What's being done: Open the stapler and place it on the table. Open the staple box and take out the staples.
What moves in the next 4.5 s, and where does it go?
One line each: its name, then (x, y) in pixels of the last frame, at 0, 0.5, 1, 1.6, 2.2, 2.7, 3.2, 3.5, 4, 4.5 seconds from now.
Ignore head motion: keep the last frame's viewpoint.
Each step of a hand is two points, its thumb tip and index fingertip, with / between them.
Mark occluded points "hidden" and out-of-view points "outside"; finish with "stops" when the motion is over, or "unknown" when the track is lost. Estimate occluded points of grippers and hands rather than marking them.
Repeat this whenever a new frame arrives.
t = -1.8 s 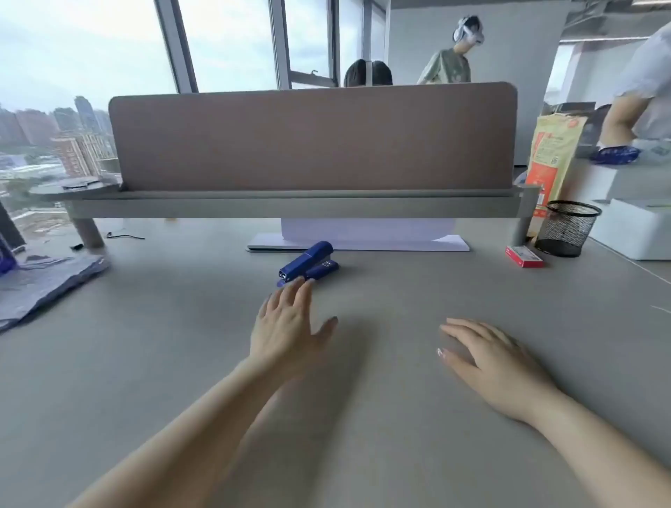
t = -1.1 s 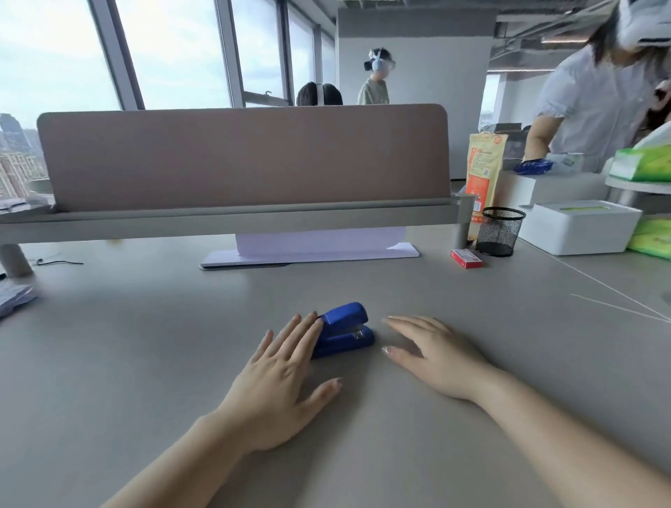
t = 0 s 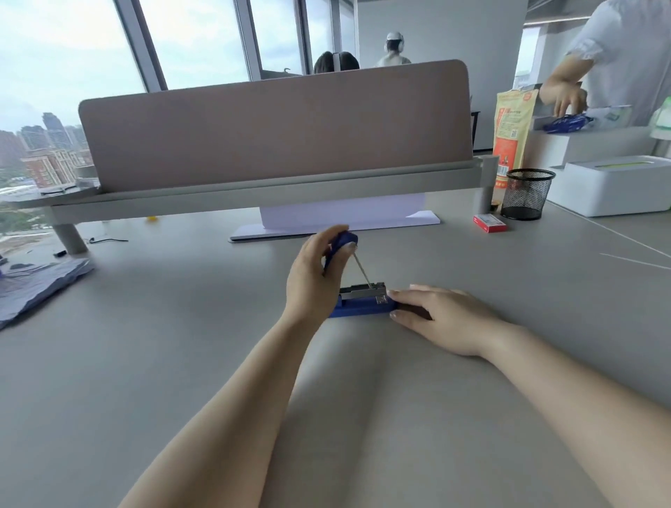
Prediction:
blue stapler: (354, 299) (317, 308) stops
red and white staple box: (490, 222) (490, 222) (490, 222) (490, 222) (494, 227) (539, 292) (540, 298) (521, 306) (518, 309) (514, 317)
left hand: (349, 246)/(348, 231) (271, 314)/(251, 285) (320, 287)/(297, 249) (498, 289)/(477, 267) (500, 288)/(481, 264) (514, 312)/(489, 284) (518, 315)/(495, 270) (518, 318)/(497, 268) (519, 318)/(488, 265) (520, 320)/(508, 297)
right hand: (394, 312)/(386, 289) (396, 312)/(387, 288) (424, 311)/(431, 279) (540, 284)/(560, 259) (487, 239)/(493, 226) (538, 317)/(535, 288) (551, 311)/(567, 291) (542, 315)/(548, 285) (538, 325)/(546, 291) (547, 334)/(548, 301)

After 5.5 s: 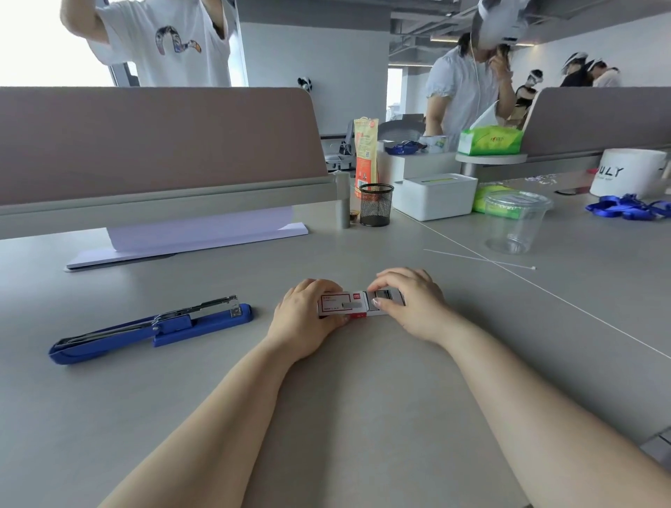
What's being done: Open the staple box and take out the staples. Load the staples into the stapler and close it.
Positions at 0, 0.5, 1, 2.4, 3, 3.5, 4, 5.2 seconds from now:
strip of metal staples: hidden (380, 296) (376, 299) (383, 316) (302, 299) (228, 283) (205, 297) (203, 306)
left hand: (348, 315)/(340, 288) (349, 316)/(339, 289) (346, 313)/(338, 287) (337, 307)/(321, 295) (326, 300)/(312, 280) (167, 319)/(148, 292) (169, 322)/(168, 309) (161, 321)/(162, 309)
right hand: (376, 297)/(368, 288) (374, 299)/(370, 289) (372, 286)/(382, 289) (369, 271)/(354, 294) (380, 314)/(379, 311) (232, 285)/(231, 285) (210, 296)/(212, 293) (207, 309)/(208, 302)

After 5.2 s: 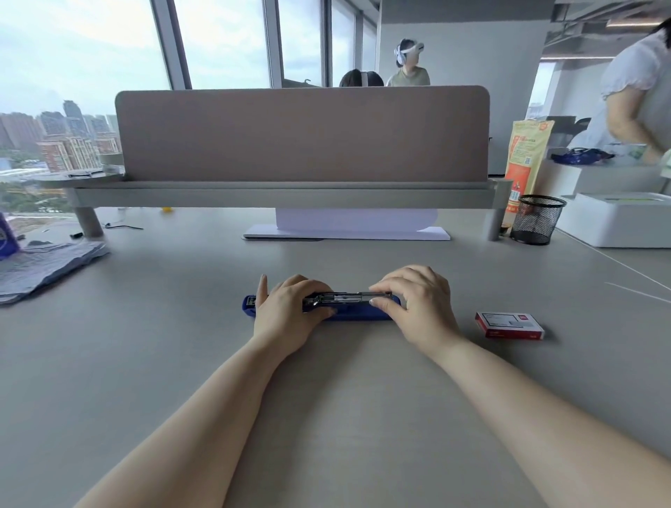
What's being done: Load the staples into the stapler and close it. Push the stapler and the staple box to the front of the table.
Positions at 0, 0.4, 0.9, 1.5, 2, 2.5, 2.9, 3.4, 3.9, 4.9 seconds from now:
blue stapler: (330, 305) (327, 307) (335, 302) (368, 296) (370, 301) (374, 298) (380, 298) (389, 262) (392, 236) (390, 235)
red and white staple box: (510, 326) (510, 326) (510, 326) (510, 326) (510, 326) (510, 326) (508, 325) (455, 271) (433, 248) (429, 242)
left hand: (330, 299)/(331, 288) (324, 295)/(296, 263) (286, 263)/(249, 245) (378, 310)/(367, 271) (374, 316)/(374, 278) (384, 321)/(371, 273) (394, 326)/(374, 272) (399, 279)/(385, 242) (401, 249)/(389, 222) (394, 248)/(379, 219)
right hand: (373, 298)/(373, 291) (375, 298)/(390, 273) (383, 311)/(392, 296) (403, 301)/(410, 267) (385, 308)/(384, 278) (403, 308)/(405, 272) (521, 339)/(514, 326) (450, 283)/(460, 266) (430, 247)/(435, 244) (438, 246)/(441, 242)

